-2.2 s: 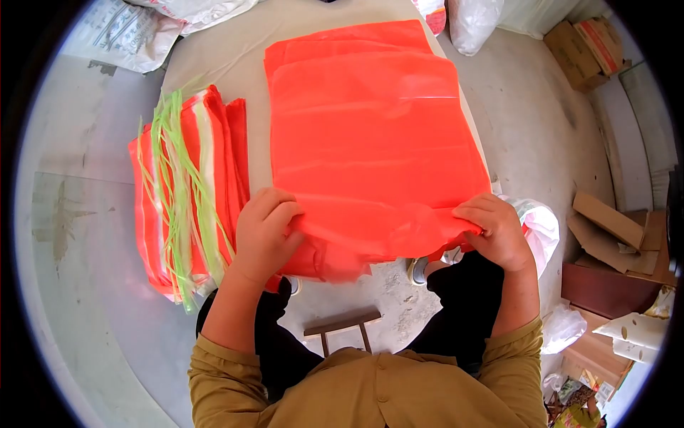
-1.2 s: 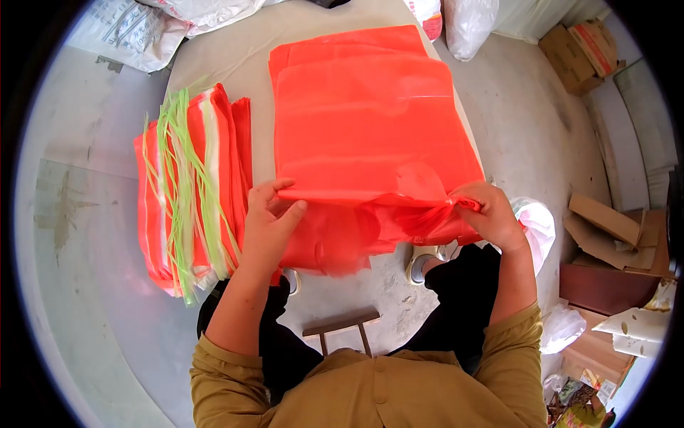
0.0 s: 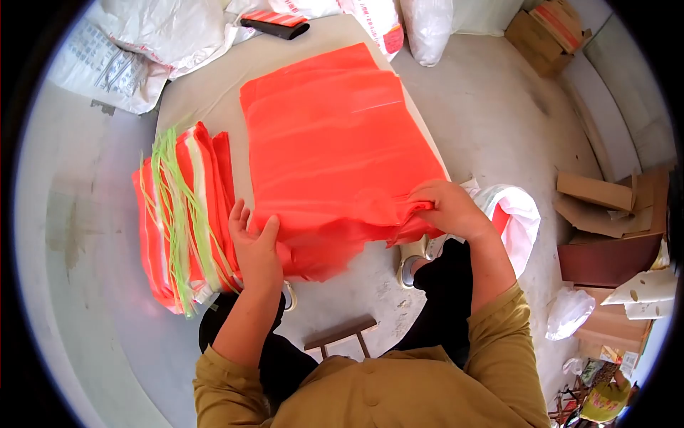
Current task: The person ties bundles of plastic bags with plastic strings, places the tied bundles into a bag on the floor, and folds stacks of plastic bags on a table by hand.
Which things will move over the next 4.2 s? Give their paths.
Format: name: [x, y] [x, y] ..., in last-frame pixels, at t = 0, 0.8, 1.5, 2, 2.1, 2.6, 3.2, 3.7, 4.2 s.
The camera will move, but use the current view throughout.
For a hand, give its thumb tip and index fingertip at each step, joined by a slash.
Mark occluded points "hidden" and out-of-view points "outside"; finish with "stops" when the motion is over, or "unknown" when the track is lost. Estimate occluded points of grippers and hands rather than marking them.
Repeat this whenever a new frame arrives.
red plastic bag: [337, 157] [343, 169] [335, 188] [339, 186] [339, 187] [343, 191] [344, 179] [341, 171] [342, 169]
left hand: [273, 215]/[243, 199] [279, 253]/[286, 239] [299, 291]/[299, 273] [295, 294]/[296, 275] [295, 294]/[295, 275] [291, 309]/[269, 270] [331, 256]/[324, 233] [342, 243]/[352, 232] [351, 248]/[351, 232]
right hand: [425, 212]/[415, 201] [423, 212]/[415, 204] [425, 225]/[429, 181] [433, 226]/[446, 195] [429, 239]/[446, 205] [430, 284]/[441, 235] [412, 255]/[402, 232] [392, 241]/[381, 235] [371, 243]/[371, 228]

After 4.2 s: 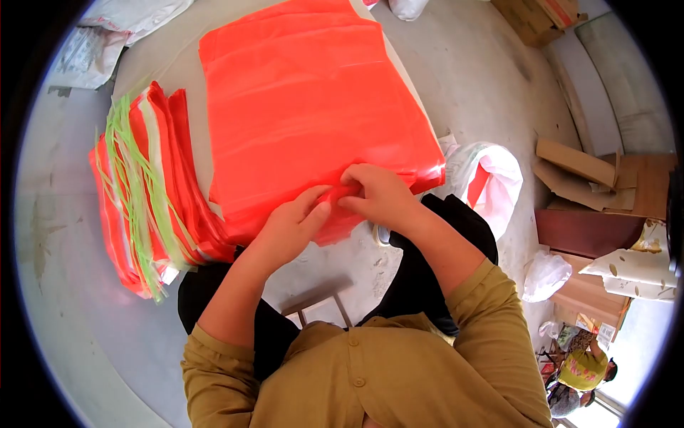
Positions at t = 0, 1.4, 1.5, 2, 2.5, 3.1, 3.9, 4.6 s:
red plastic bag: [313, 118] [311, 120] [312, 119] [312, 119] [308, 121] [301, 118] [306, 112] [305, 101]
left hand: [326, 208]/[324, 190] [320, 229]/[320, 195] [320, 231]/[324, 199] [306, 230]/[318, 204] [272, 256]/[280, 210] [263, 223]/[265, 203] [242, 187]/[230, 182] [237, 171]/[233, 172]
right hand: [348, 201]/[347, 184] [339, 206]/[343, 200] [337, 204]/[342, 196] [351, 213]/[335, 200] [365, 211]/[338, 200] [360, 192]/[350, 185] [390, 152]/[390, 123] [399, 141]/[400, 130]

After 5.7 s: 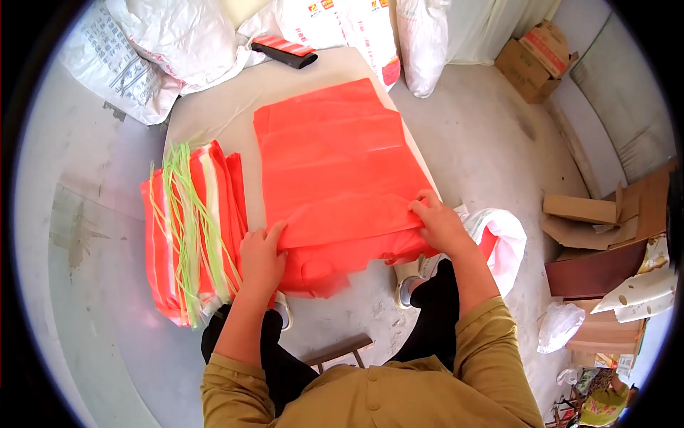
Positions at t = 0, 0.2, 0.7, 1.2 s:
left hand: [278, 254]/[282, 223] [279, 251]/[284, 221] [278, 247]/[287, 230] [276, 223]/[276, 221]
right hand: [426, 226]/[413, 208] [425, 222]/[410, 205] [429, 217]/[413, 204] [431, 191]/[427, 184]

